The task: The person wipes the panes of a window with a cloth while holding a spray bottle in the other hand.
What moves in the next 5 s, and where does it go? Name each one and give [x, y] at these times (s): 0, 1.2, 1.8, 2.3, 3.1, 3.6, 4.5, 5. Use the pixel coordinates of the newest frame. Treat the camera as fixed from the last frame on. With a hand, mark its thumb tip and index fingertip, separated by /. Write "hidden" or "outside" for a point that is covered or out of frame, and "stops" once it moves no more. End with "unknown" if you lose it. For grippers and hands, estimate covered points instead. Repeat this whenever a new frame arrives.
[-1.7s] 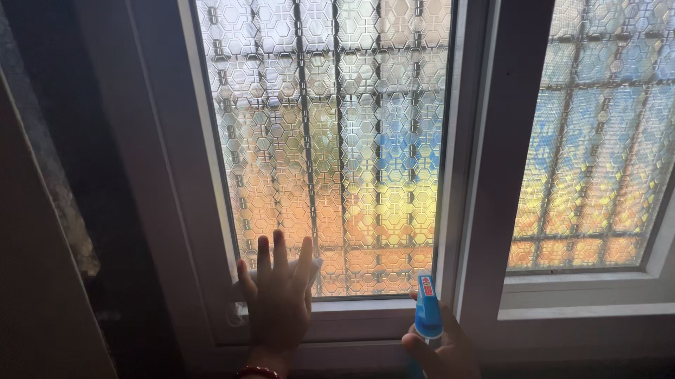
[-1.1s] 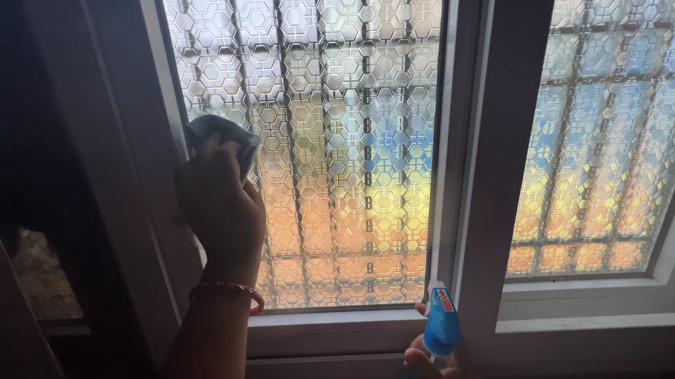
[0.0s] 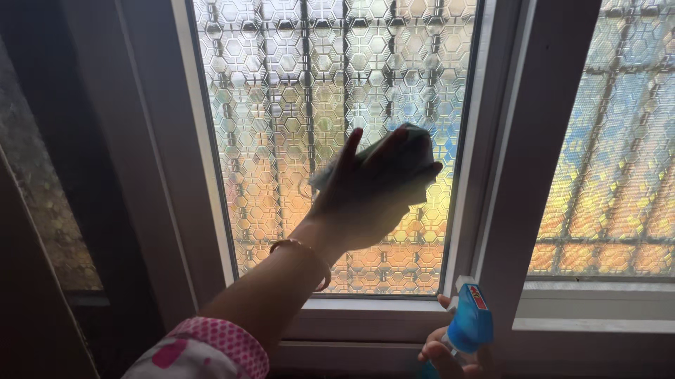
grey-blue cloth: [390, 163] [409, 240] [348, 216] [253, 124] [259, 221] [238, 112] [401, 185] [412, 56]
left hand: [412, 195]/[436, 165] [421, 289]/[440, 250] [356, 264]/[364, 222] [291, 161]/[269, 116] [303, 240]/[263, 203] [278, 141]/[249, 100] [423, 215]/[452, 183] [437, 107]/[479, 70]
right hand: [434, 336]/[463, 293] [438, 333]/[469, 292] [440, 335]/[474, 296] [440, 334]/[463, 301] [446, 335]/[479, 295] [438, 337]/[472, 295] [445, 338]/[469, 296] [446, 341]/[482, 298]

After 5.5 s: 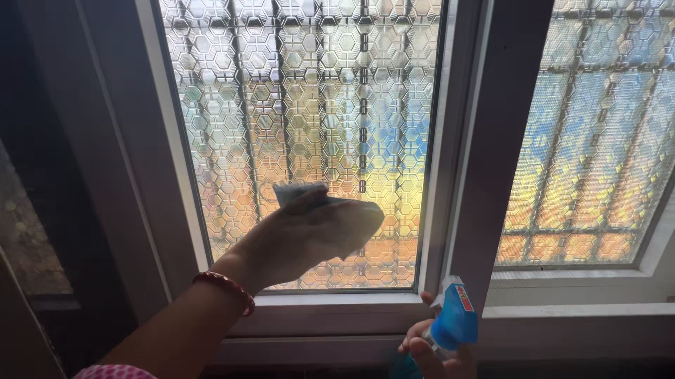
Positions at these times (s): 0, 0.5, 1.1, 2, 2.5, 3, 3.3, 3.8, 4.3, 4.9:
grey-blue cloth: [335, 216] [347, 251] [242, 275] [234, 284] [185, 111] [179, 110] [268, 122] [208, 65] [382, 195] [381, 163]
left hand: [332, 243]/[357, 240] [358, 273]/[360, 269] [244, 287]/[248, 282] [235, 296]/[236, 301] [200, 141]/[199, 133] [193, 154]/[195, 127] [307, 132]/[310, 96] [269, 80]/[229, 37] [408, 222]/[436, 205] [394, 203]/[429, 176]
right hand: [416, 334]/[428, 301] [417, 332]/[444, 297] [418, 327]/[444, 291] [418, 323]/[435, 292] [422, 329]/[454, 288] [422, 333]/[452, 293] [422, 332]/[452, 290] [420, 331]/[446, 294] stops

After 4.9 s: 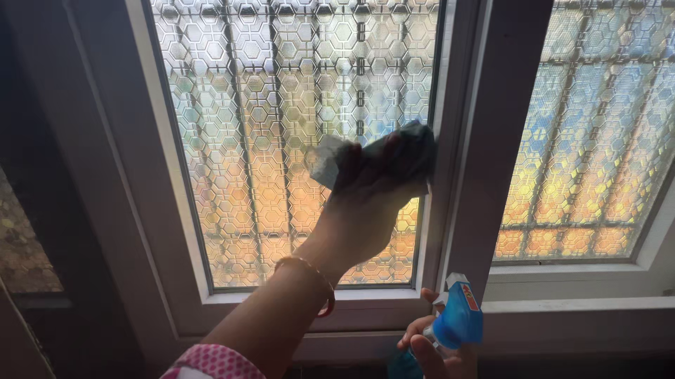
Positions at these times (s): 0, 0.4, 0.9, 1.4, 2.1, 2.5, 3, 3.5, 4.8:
grey-blue cloth: [378, 158] [312, 200] [332, 248] [270, 223] [253, 263] [262, 266] [252, 271] [251, 271] [240, 248]
blue spray bottle: [449, 332] [452, 332] [447, 330] [448, 329] [417, 327] [253, 314] [212, 325] [202, 344] [206, 338]
left hand: [390, 199]/[426, 171] [315, 221]/[356, 209] [336, 276]/[366, 265] [285, 251]/[298, 228] [316, 301]/[285, 244] [268, 328]/[290, 302] [228, 321]/[248, 308] [210, 345]/[233, 324] [228, 328]/[234, 309]
right hand: [420, 329]/[440, 291] [419, 331]/[435, 296] [413, 325]/[432, 291] [419, 326]/[450, 287] [381, 333]/[405, 291] [273, 315]/[302, 279] [260, 313]/[281, 264] [242, 300]/[269, 279] [244, 264]/[229, 246]

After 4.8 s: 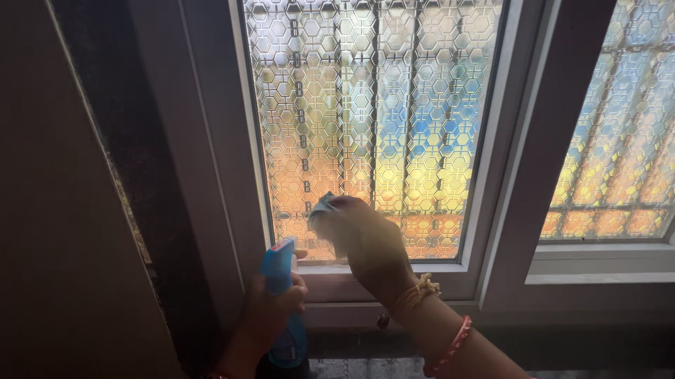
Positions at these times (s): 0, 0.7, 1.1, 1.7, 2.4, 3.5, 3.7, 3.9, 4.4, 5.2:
grey-blue cloth: [329, 216] [339, 202] [364, 67] [288, 35] [345, 85] [472, 69] [479, 42] [444, 224] [478, 39] [307, 250]
blue spray bottle: [282, 300] [267, 287] [265, 284] [266, 283] [266, 285] [268, 283] [268, 283] [267, 281] stops
left hand: [301, 291]/[303, 276] [279, 277]/[268, 258] [276, 275]/[267, 260] [278, 275]/[267, 266] [279, 278]/[267, 262] [280, 277]/[270, 266] [280, 279]/[269, 267] [278, 277]/[268, 266] [280, 276]/[271, 268] [278, 274]/[264, 260]
right hand: [333, 229]/[318, 214] [320, 264]/[315, 205] [313, 142]/[333, 76] [268, 137]/[252, 53] [311, 168]/[311, 98] [410, 141]/[430, 74] [407, 103]/[447, 36] [434, 256]/[419, 221] [418, 92]/[445, 24] [298, 276]/[285, 254]

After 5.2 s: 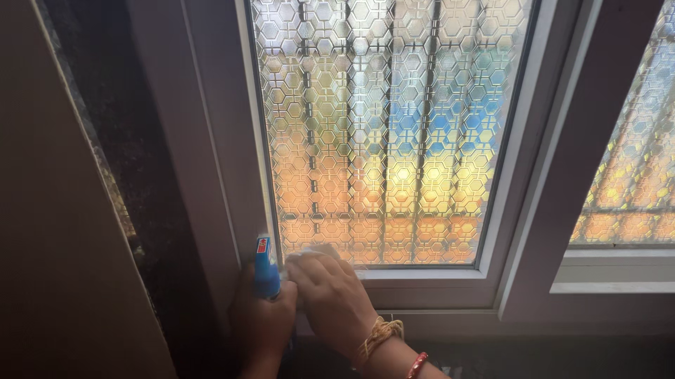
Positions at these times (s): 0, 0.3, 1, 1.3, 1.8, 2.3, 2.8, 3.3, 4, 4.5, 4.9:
grey-blue cloth: [314, 259] [448, 262] [419, 204] [413, 135] [334, 225] [320, 235] [299, 121] [321, 32] [355, 69] [479, 37] [435, 204]
right hand: [304, 287]/[291, 264] [434, 275]/[427, 261] [378, 271]/[392, 220] [381, 215]/[387, 147] [336, 302]/[313, 236] [329, 310]/[292, 240] [295, 211]/[268, 150] [315, 59]/[286, 26] [356, 111]/[322, 75] [456, 76]/[434, 31] [435, 225]/[421, 228]

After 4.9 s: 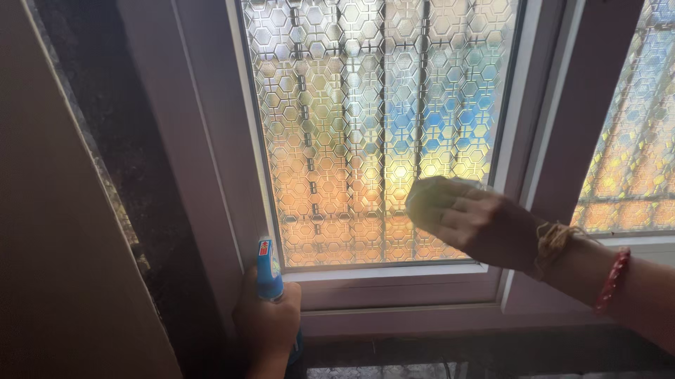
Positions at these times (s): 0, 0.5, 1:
grey-blue cloth: [437, 201] [488, 164] [491, 142]
right hand: [437, 223]/[423, 226] [465, 185]/[476, 149] [404, 152]/[474, 110]

